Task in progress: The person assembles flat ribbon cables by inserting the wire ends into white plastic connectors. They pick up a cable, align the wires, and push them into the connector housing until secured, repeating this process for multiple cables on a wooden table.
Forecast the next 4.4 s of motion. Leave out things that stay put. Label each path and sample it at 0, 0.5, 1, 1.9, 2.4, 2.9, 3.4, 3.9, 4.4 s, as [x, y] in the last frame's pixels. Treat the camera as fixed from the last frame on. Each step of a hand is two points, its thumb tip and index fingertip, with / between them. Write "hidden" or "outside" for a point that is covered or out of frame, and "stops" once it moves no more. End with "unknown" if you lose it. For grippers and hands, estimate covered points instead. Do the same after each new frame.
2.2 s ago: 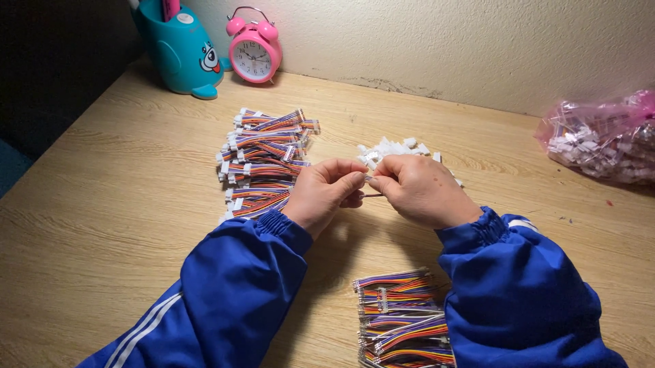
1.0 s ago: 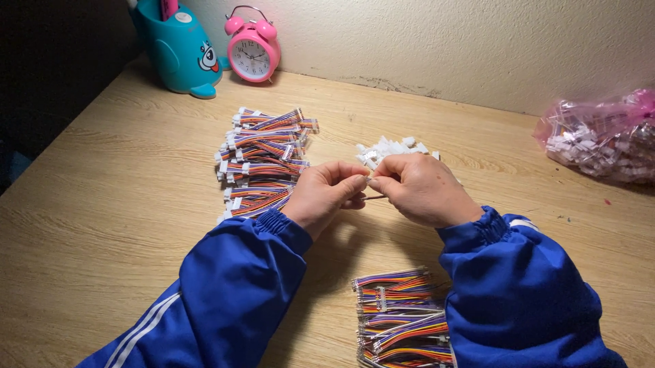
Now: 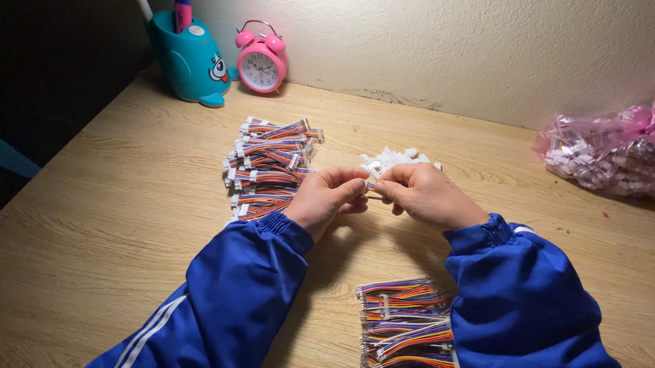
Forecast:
right hand: [376, 188]/[375, 195] [379, 171]/[380, 190] [376, 195]/[377, 197] [378, 192]/[379, 196] [378, 191]/[378, 195] [374, 188]/[380, 193] [374, 187]/[377, 191] [378, 190]/[379, 195] [372, 187]/[376, 194]

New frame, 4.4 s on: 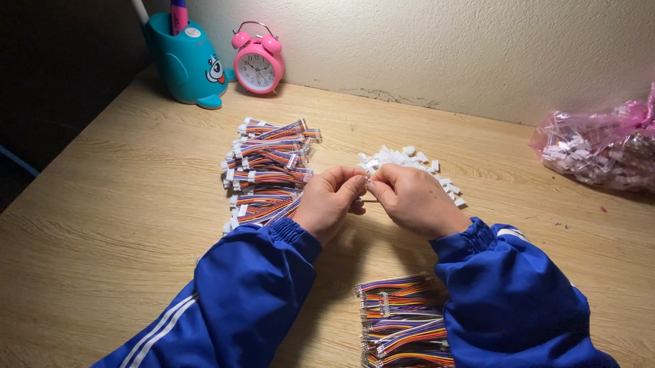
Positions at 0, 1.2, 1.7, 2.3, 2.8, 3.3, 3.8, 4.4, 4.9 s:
multicolored ribbon cable: [372, 192] [373, 188] [373, 191] [371, 191] [376, 193] [376, 192] [386, 172] [388, 158] [384, 162]
white plastic connector: [366, 180] [362, 179] [366, 181] [367, 180] [370, 183] [371, 183] [356, 169] [355, 145] [351, 151]
left hand: [364, 177]/[367, 176] [359, 175]/[362, 174] [365, 179]/[365, 176] [367, 180]/[367, 177] [367, 182]/[368, 179] [369, 183]/[370, 180] [354, 164]/[357, 161] [399, 160]/[393, 169] [389, 160]/[389, 173]
right hand: [370, 186]/[374, 193] [375, 189]/[376, 192] [374, 188]/[379, 192] [370, 188]/[376, 192] [374, 191]/[374, 196] [377, 186]/[377, 194] [414, 170]/[410, 180] [407, 167]/[406, 166] [413, 168]/[407, 179]

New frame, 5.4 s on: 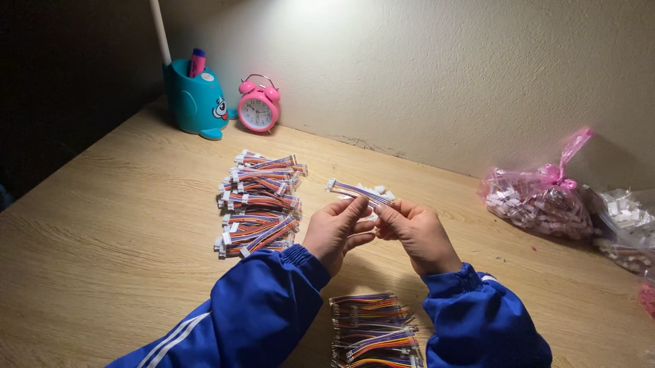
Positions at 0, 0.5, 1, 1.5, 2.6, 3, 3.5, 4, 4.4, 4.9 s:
multicolored ribbon cable: [358, 193] [355, 195] [360, 197] [365, 194] [362, 195] [364, 196] [367, 197] [369, 207] stops
white plastic connector: [331, 185] [327, 189] [330, 193] [336, 188] [333, 188] [335, 186] [337, 187] [348, 197] [348, 198] [355, 202]
left hand: [367, 196]/[364, 204] [370, 203]/[366, 210] [377, 203]/[373, 211] [356, 191]/[358, 203] [359, 196]/[358, 204] [350, 191]/[349, 199] [356, 191]/[354, 200] [365, 204]/[362, 209] [364, 206]/[363, 210] [370, 207]/[367, 211]

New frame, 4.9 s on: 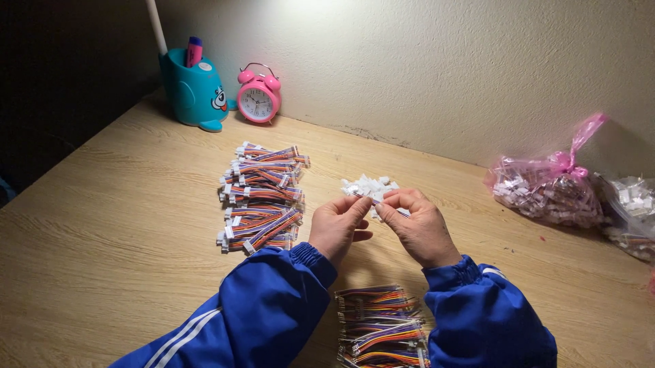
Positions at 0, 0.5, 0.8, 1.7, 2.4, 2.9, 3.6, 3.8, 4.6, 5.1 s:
multicolored ribbon cable: [375, 202] [372, 205] [373, 205] [372, 208] [371, 206] [377, 204] [362, 197] [358, 196] [361, 200] [363, 202]
white plastic connector: [358, 193] [359, 195] hidden hidden hidden [365, 198] [346, 193] [343, 192] [347, 198] [348, 200]
left hand: [374, 198]/[371, 202] [366, 194]/[362, 199] [368, 197]/[364, 201] [363, 196]/[363, 203] [363, 197]/[363, 203] [365, 192]/[364, 197] [344, 191]/[348, 185] [343, 189]/[347, 184] [344, 193]/[350, 187] [347, 198]/[351, 192]
right hand: [378, 206]/[380, 212] [380, 207]/[381, 211] [378, 207]/[380, 210] [378, 211]/[381, 216] [376, 205]/[380, 212] [382, 203]/[386, 208] [357, 203]/[361, 207] [362, 202]/[362, 206] [366, 208]/[367, 211] [366, 210]/[369, 213]

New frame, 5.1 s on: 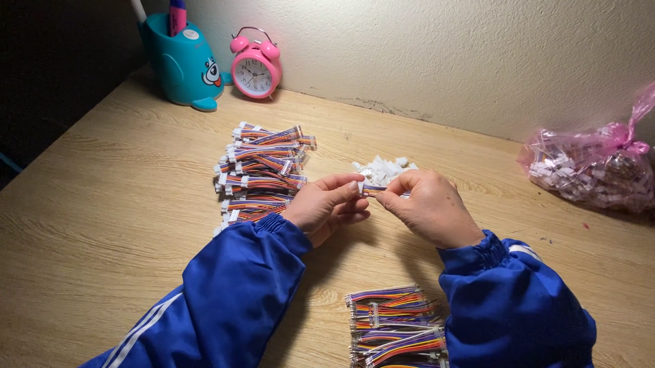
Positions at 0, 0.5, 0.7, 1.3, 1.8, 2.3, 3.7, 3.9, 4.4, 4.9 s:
left hand: [359, 185]/[363, 177] [368, 197]/[362, 182] [366, 194]/[364, 179] [359, 191]/[366, 182] [356, 187]/[364, 179] [356, 185]/[362, 177] [360, 189]/[362, 179] [358, 188]/[362, 180] [363, 197]/[363, 181] [364, 194]/[364, 180]

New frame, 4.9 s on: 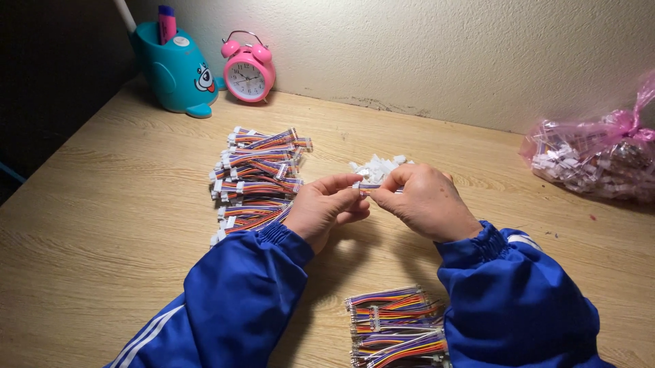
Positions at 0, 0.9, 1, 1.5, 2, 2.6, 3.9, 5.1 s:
right hand: [374, 197]/[382, 203] [377, 190]/[383, 199] [378, 195]/[382, 202] [375, 190]/[380, 200] [374, 190]/[381, 198] [368, 198]/[371, 195] [375, 203]/[377, 203] [367, 198]/[372, 202]

